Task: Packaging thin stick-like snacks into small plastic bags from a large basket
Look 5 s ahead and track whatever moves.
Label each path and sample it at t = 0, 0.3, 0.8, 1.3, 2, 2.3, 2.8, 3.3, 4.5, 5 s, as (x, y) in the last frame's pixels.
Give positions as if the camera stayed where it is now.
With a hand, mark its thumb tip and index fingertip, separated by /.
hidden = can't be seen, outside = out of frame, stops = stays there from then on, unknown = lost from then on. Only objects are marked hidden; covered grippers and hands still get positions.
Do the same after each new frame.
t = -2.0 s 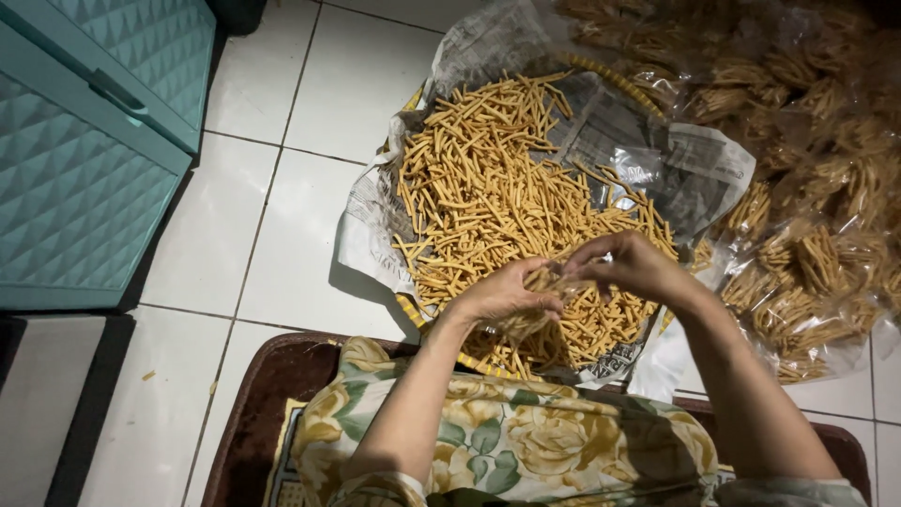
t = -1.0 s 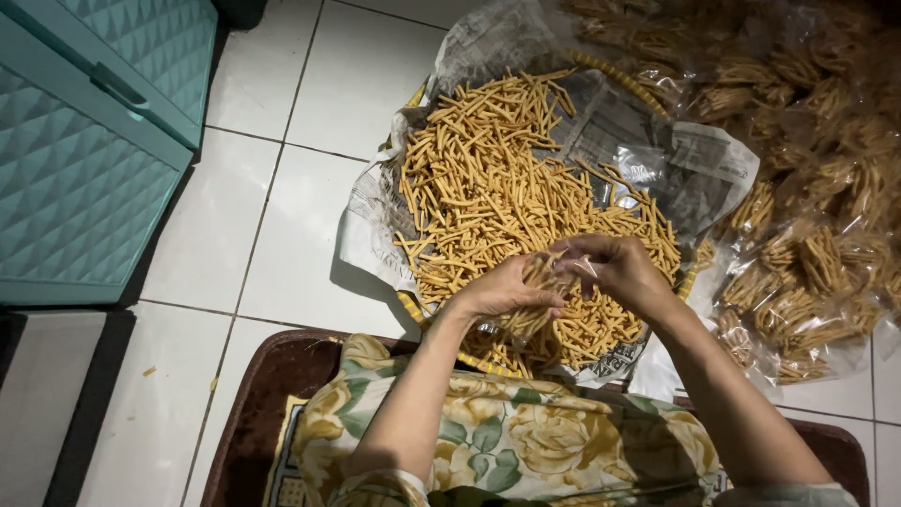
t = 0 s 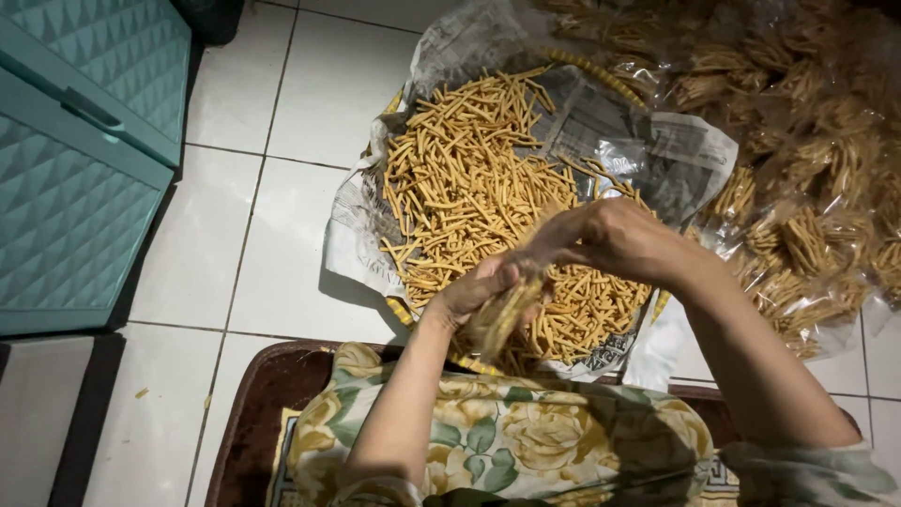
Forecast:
clear plastic bag of snack sticks: (510, 299) (536, 249) (532, 217) (488, 187) (471, 176) (476, 176) (483, 178) (512, 206) (605, 356) (602, 396)
few yellow snack sticks: hidden hidden hidden hidden hidden hidden (549, 167) (601, 198) hidden hidden
left hand: (521, 271)/(547, 265) (543, 307)/(546, 276) (540, 276)/(521, 241) (508, 249)/(490, 222) (507, 226)/(493, 205) (504, 222)/(490, 211) (507, 231)/(499, 220) (524, 267)/(513, 238) (578, 412)/(572, 348) (579, 438)/(570, 371)
right hand: (555, 258)/(544, 254) (549, 216)/(551, 212) (613, 148)/(600, 127) (553, 190)/(556, 190) (549, 197)/(550, 192) (533, 206)/(540, 204) (558, 188)/(553, 187) (625, 209)/(620, 197) (665, 362)/(650, 344) (651, 384)/(640, 370)

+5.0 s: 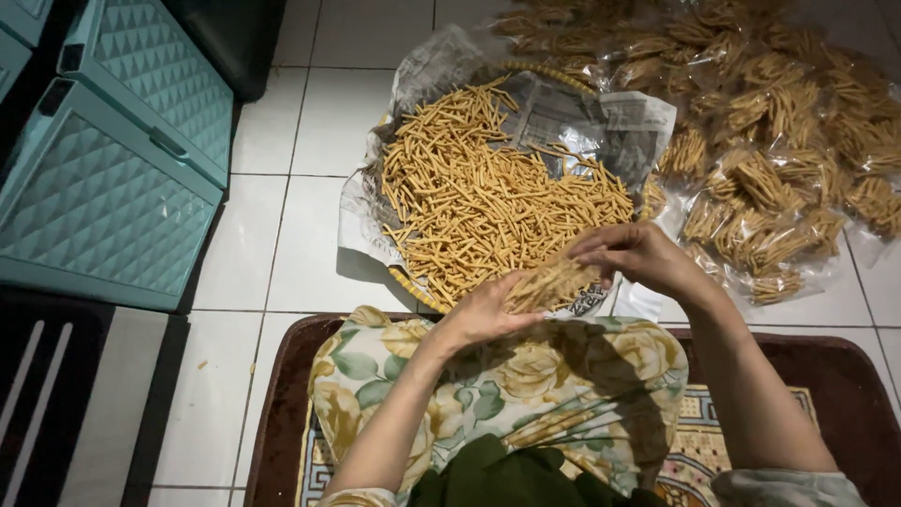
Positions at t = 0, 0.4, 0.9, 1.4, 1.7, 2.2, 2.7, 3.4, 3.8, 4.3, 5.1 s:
clear plastic bag of snack sticks: (550, 284) (556, 307) (553, 316) (548, 339) (546, 330) (547, 318) (531, 291) (444, 265) (459, 269) (507, 290) (510, 325)
long yellow snack stick: hidden hidden hidden hidden hidden hidden hidden hidden (534, 264) (576, 210) hidden
left hand: (539, 325)/(532, 281) (565, 356)/(562, 307) (556, 336)/(561, 309) (559, 320)/(577, 310) (557, 339)/(558, 325) (555, 341)/(558, 310) (538, 317)/(544, 283) (468, 301)/(455, 248) (472, 303)/(469, 263) (498, 324)/(505, 277) (513, 314)/(521, 286)
right hand: (578, 258)/(571, 252) (588, 280)/(570, 280) (589, 298)/(574, 289) (571, 319)/(567, 310) (603, 262)/(561, 287) (579, 287)/(572, 292) (598, 225)/(585, 214) (510, 287)/(525, 284) (534, 263)/(536, 258) (615, 212)/(609, 204) (539, 288)/(529, 288)

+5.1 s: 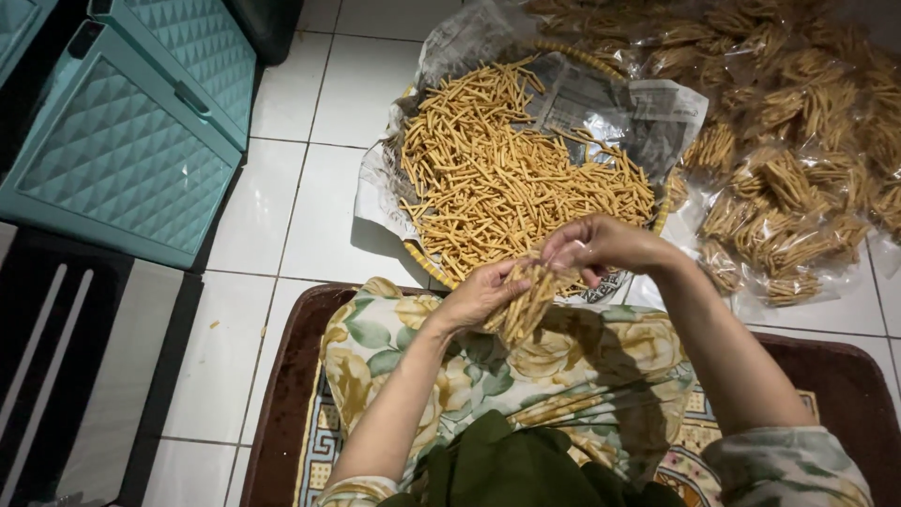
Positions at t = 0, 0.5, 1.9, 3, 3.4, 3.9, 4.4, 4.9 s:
clear plastic bag of snack sticks: (527, 300) (529, 288) (620, 213) hidden hidden hidden hidden hidden
small clear plastic bag: hidden hidden hidden hidden (636, 213) (554, 255) (534, 334) (521, 340)
left hand: (531, 289)/(540, 262) (535, 303)/(535, 267) (469, 235)/(462, 211) (468, 244)/(466, 224) (548, 250)/(547, 224) (549, 217)/(556, 210) (533, 290)/(520, 298) (527, 312)/(516, 306)
right hand: (558, 264)/(548, 264) (585, 223)/(566, 263) (664, 169)/(663, 187) (682, 291)/(677, 293) (635, 245)/(621, 239) (551, 287)/(545, 262) (531, 299)/(528, 295) (516, 323)/(524, 322)

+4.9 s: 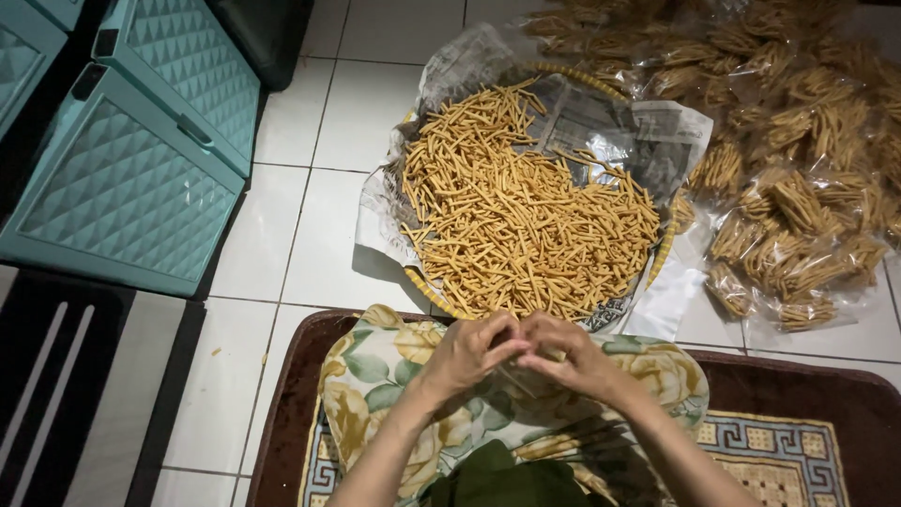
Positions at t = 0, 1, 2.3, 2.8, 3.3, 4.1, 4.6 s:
small clear plastic bag: (518, 377) (427, 180) (423, 161) (398, 156) (373, 158) (375, 152) (381, 148)
handful of yellow snack sticks: hidden hidden hidden (518, 144) (436, 167) (445, 162) (494, 186)
left hand: (524, 347)/(513, 341) (418, 205)/(408, 184) (417, 195)/(409, 172) (401, 199)/(372, 181) (403, 196)/(364, 182) (411, 200)/(378, 183) (417, 202)/(382, 184)
right hand: (513, 361)/(520, 359) (512, 203)/(517, 200) (510, 173)/(522, 176) (514, 150)/(517, 154) (422, 157)/(459, 144) (446, 183)/(463, 138) (499, 176)/(507, 161)

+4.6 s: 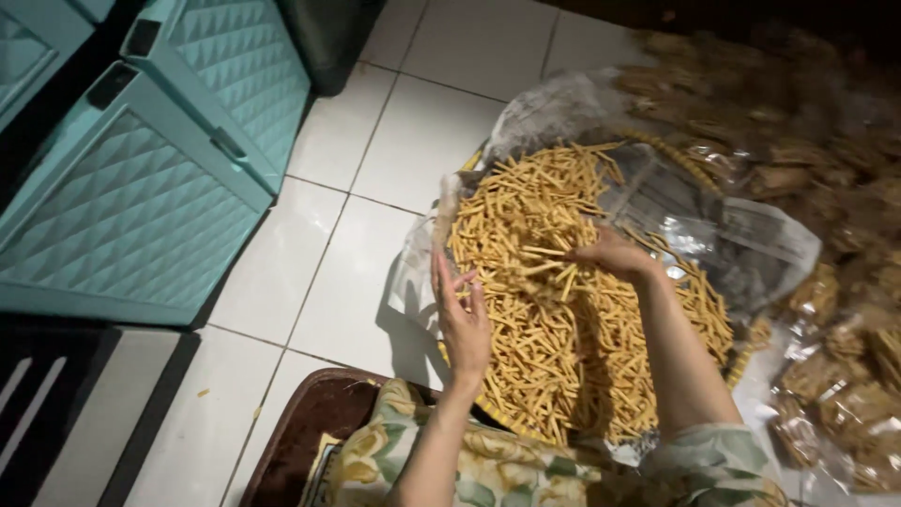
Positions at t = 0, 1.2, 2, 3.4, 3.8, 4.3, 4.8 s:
small clear plastic bag: (448, 218) (515, 263) (523, 272) (567, 287) (576, 304) (558, 299) (562, 302)
handful of yellow snack sticks: (553, 263) (627, 347) (557, 327) (557, 354) (551, 351) (560, 356) (569, 343)
left hand: (476, 290)/(440, 260) (538, 319)/(529, 279) (529, 321)/(530, 297) (566, 333)/(576, 326) (553, 325)/(557, 309) (532, 309)/(545, 295) (546, 333)/(566, 305)
right hand: (564, 257)/(572, 236) (608, 339)/(609, 336) (559, 300)/(557, 300) (535, 366)/(535, 339) (530, 377)/(526, 349) (546, 390)/(546, 316) (553, 357)/(557, 339)

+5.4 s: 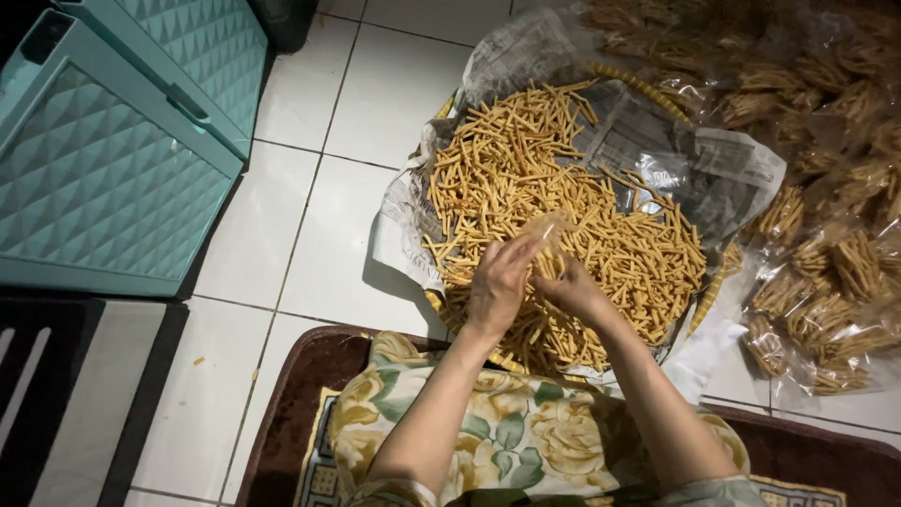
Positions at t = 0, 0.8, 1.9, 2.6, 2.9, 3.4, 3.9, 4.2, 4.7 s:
small clear plastic bag: (543, 232) (531, 231) (535, 239) (537, 238) (526, 239) (527, 238) (558, 253) (562, 263) (539, 274)
handful of yellow snack sticks: (549, 265) (565, 286) (562, 286) (549, 261) (561, 287) (540, 252) hidden hidden hidden
left hand: (524, 263)/(546, 244) (547, 277)/(563, 252) (539, 274)/(567, 260) (542, 279)/(577, 259) (544, 284)/(568, 254) (542, 285)/(568, 262) (538, 269)/(548, 231) (541, 284)/(548, 250) (540, 267)/(542, 235)
right hand: (532, 295)/(538, 274) (547, 286)/(547, 260) (557, 293)/(550, 261) (556, 283)/(567, 216) (550, 272)/(550, 232) (543, 285)/(554, 246) (594, 225)/(580, 231) (623, 196)/(604, 199) (539, 250)/(533, 250)

